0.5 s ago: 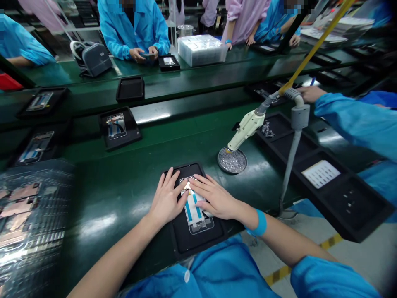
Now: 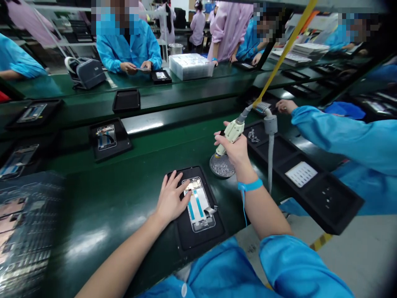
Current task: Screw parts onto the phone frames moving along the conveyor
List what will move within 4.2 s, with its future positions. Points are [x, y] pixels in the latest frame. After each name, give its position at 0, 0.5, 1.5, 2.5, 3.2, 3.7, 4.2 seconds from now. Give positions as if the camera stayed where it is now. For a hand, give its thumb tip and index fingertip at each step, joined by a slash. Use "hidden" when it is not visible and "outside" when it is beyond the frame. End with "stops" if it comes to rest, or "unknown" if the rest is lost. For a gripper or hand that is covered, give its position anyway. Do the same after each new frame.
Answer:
pale green electric screwdriver: [231, 134] [230, 142] [235, 147] [199, 168] [245, 148] [229, 149] [227, 131]
black tray with phone frame: [195, 207] [195, 207] [195, 207] [195, 207] [192, 207] [160, 131] [173, 127]
left hand: [188, 192]/[189, 182] [190, 191]/[190, 182] [192, 192]/[196, 185] [196, 197]/[198, 190] [217, 259]/[208, 214] [164, 148]/[163, 143] [181, 169]/[180, 168]
right hand: [216, 137]/[223, 125] [216, 141]/[220, 136] [219, 144]/[222, 139] [184, 172]/[187, 162] [228, 147]/[231, 139] [217, 149]/[222, 143] [209, 164]/[225, 147]

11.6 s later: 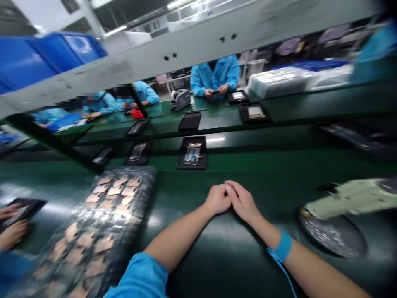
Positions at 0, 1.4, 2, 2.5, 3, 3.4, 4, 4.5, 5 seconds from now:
left hand: [231, 194]/[234, 198] [234, 194]/[231, 185] [233, 193]/[231, 183] [233, 194]/[230, 182] [233, 194]/[229, 184] stops
right hand: [227, 189]/[222, 184] [235, 193]/[232, 183] [234, 193]/[232, 182] [235, 192]/[233, 182] [235, 194]/[232, 183] [235, 194]/[232, 185] [235, 196]/[231, 188] [234, 194]/[231, 185] [234, 195]/[231, 189]

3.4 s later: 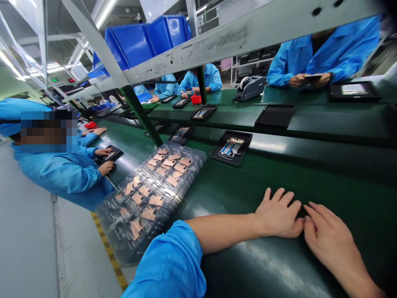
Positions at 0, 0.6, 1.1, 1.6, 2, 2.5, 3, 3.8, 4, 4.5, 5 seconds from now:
right hand: [307, 221]/[304, 208] [305, 223]/[300, 211] [306, 221]/[302, 208] [304, 221]/[299, 212] stops

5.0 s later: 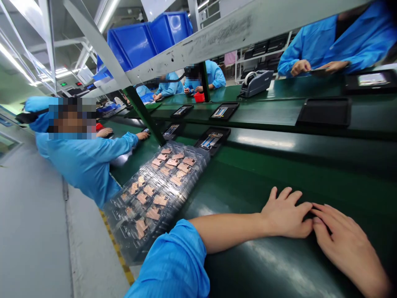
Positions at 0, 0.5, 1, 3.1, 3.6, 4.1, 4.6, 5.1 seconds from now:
black tray with phone frame: hidden hidden hidden [345, 218] outside outside stops
left hand: [315, 222]/[311, 208] [315, 223]/[310, 208] [315, 222]/[311, 208] [295, 226]/[300, 228] outside outside outside [242, 281]/[245, 270]
right hand: [313, 222]/[306, 214] [313, 222]/[305, 214] [313, 223]/[306, 214] [250, 263]/[250, 256] [325, 249]/[314, 242] [309, 255]/[302, 248] [298, 251]/[303, 253] [297, 249]/[295, 252]

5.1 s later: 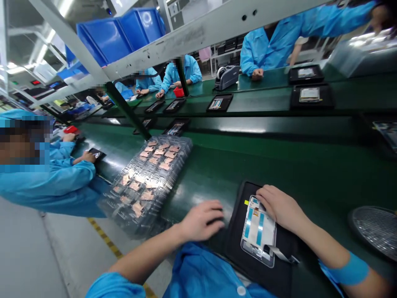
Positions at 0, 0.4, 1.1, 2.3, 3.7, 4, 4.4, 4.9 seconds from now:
copper-foil cover part: hidden [166, 158] [180, 147] [260, 199] [262, 203] [259, 201] [262, 201] [265, 201]
left hand: [220, 222]/[222, 216] [165, 160]/[169, 158] [189, 149]/[188, 145] [249, 218]/[257, 212] [253, 209]/[261, 199] [257, 207]/[261, 191] [256, 203]/[261, 197] [254, 205]/[259, 196]
right hand: [256, 195]/[256, 199] [257, 193]/[256, 197] [281, 185]/[274, 187] [267, 201]/[259, 198] [267, 223]/[259, 201] [267, 223]/[258, 201] [266, 222]/[259, 200] [292, 222]/[280, 203]

